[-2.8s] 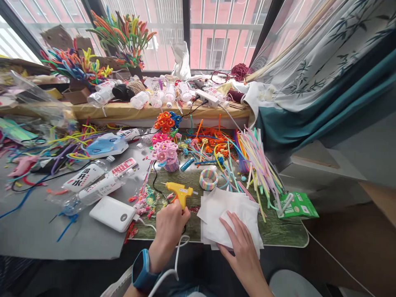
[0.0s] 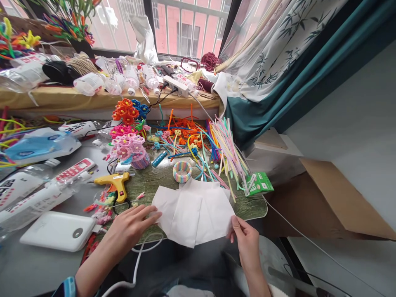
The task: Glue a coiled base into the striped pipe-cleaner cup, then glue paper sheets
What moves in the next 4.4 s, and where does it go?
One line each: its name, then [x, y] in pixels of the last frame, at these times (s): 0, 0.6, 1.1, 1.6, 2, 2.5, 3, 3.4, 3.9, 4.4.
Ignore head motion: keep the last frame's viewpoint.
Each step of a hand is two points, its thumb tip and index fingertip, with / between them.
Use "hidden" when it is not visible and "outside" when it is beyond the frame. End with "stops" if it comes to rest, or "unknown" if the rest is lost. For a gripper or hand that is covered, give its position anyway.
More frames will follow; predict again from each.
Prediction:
left hand: [150, 219]/[162, 217] [177, 206]/[178, 200] [179, 200]/[176, 201] [180, 200]/[176, 201] [177, 201]/[176, 201] [168, 208]/[170, 206] [160, 226]/[163, 225] [173, 211]/[172, 211] [124, 191]/[111, 197] [126, 190]/[117, 193]
right hand: [232, 216]/[229, 232] [227, 218]/[225, 228] [232, 217]/[231, 227] [234, 227]/[232, 227] [201, 243]/[199, 256] [193, 233]/[190, 245] [201, 238]/[198, 245] [217, 235]/[214, 245] [192, 238]/[191, 225] [189, 240]/[185, 226]

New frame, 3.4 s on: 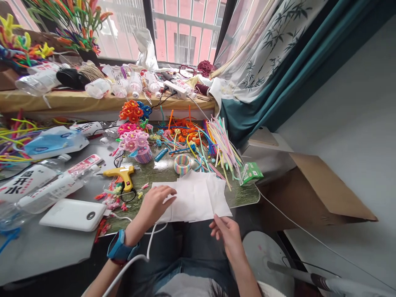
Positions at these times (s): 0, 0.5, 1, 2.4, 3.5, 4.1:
yellow hot glue gun: [123, 174] [122, 173] [122, 173] [158, 187] [168, 190] [169, 192]
left hand: [174, 197]/[174, 197] [131, 179]/[119, 185] [132, 180]/[124, 184] [163, 196]/[160, 202] [171, 197]/[164, 210] [172, 198]/[165, 210]
right hand: [214, 214]/[212, 225] [192, 217]/[192, 207] [190, 220]/[185, 208] [197, 206]/[196, 196] [215, 205]/[216, 209] [207, 210]/[205, 210]

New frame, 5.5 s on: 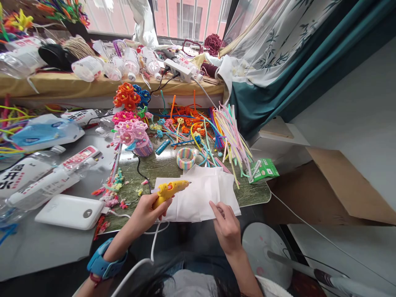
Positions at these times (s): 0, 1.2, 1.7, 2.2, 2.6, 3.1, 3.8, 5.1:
yellow hot glue gun: [170, 191] [178, 186] [176, 183] [181, 188] [183, 187] [183, 187] [183, 195] [183, 213]
left hand: [173, 200]/[167, 211] [180, 194]/[171, 205] [179, 193]/[171, 204] [184, 197]/[173, 208] [184, 196]/[172, 206] [184, 195]/[173, 205] [183, 204]/[172, 214] [181, 221]/[171, 232]
right hand: [220, 213]/[208, 202] [220, 213]/[219, 210] [228, 210]/[228, 209] stops

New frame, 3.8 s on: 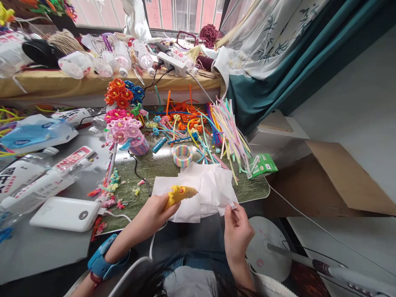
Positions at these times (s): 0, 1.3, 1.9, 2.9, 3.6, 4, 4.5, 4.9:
yellow hot glue gun: [179, 194] [180, 212] [162, 199] [150, 179] stops
stack of white paper sheets: [196, 196] [195, 194] [194, 195] [195, 192] [191, 189] [187, 189] [177, 189] [177, 189]
single white paper sheet: hidden hidden hidden hidden [215, 187] [214, 188] [212, 187] [260, 178]
left hand: [179, 203]/[169, 213] [177, 221]/[168, 232] [166, 207]/[160, 208] [186, 204]/[189, 187] [180, 198]/[178, 179] [180, 198]/[176, 179] unknown
right hand: [228, 208]/[228, 206] [228, 208]/[229, 207] [228, 210]/[227, 207] [226, 208]/[230, 216] [211, 206]/[211, 211] [204, 207]/[200, 210] [213, 198]/[215, 200] [266, 193]/[279, 202]

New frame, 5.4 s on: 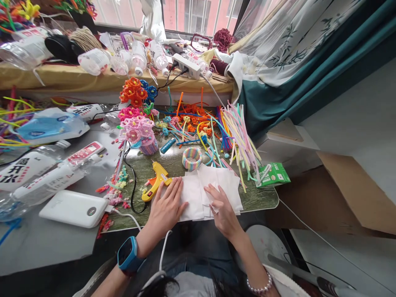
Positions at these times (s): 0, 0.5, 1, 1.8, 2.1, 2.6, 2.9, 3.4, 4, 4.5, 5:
single white paper sheet: [222, 189] [221, 190] [267, 188] [224, 193] stops
right hand: [213, 205]/[209, 210] [220, 205]/[219, 209] [283, 202]/[293, 209] [216, 210]/[207, 212] [214, 211]/[203, 214] [211, 211]/[201, 213] [208, 212]/[200, 213] [200, 206]/[195, 187] [195, 213]/[194, 190] [196, 227]/[194, 202] [191, 214]/[194, 192]

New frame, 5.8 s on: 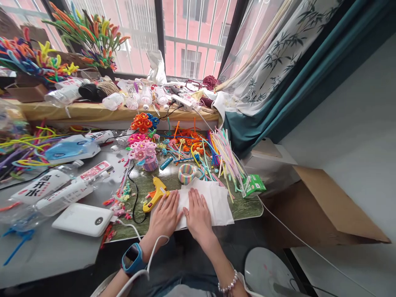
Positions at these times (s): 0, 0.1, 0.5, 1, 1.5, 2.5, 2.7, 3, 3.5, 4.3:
yellow hot glue gun: [157, 193] [157, 193] [157, 193] [157, 193] [157, 193] [149, 188] [143, 187] stops
left hand: [181, 209]/[181, 195] [181, 209]/[181, 195] [179, 211]/[180, 195] [180, 211]/[180, 196] [169, 205]/[174, 194] [147, 198]/[145, 200] [141, 197]/[139, 199] [141, 197]/[138, 201] [175, 209]/[176, 205] [170, 225]/[179, 217]
right hand: [185, 207]/[188, 191] [185, 206]/[188, 190] [183, 211]/[186, 194] [183, 211]/[187, 193] [181, 210]/[187, 194] [180, 208]/[188, 192] [180, 208]/[187, 192] [180, 208]/[187, 192] [195, 215]/[198, 195] [200, 224]/[191, 211]

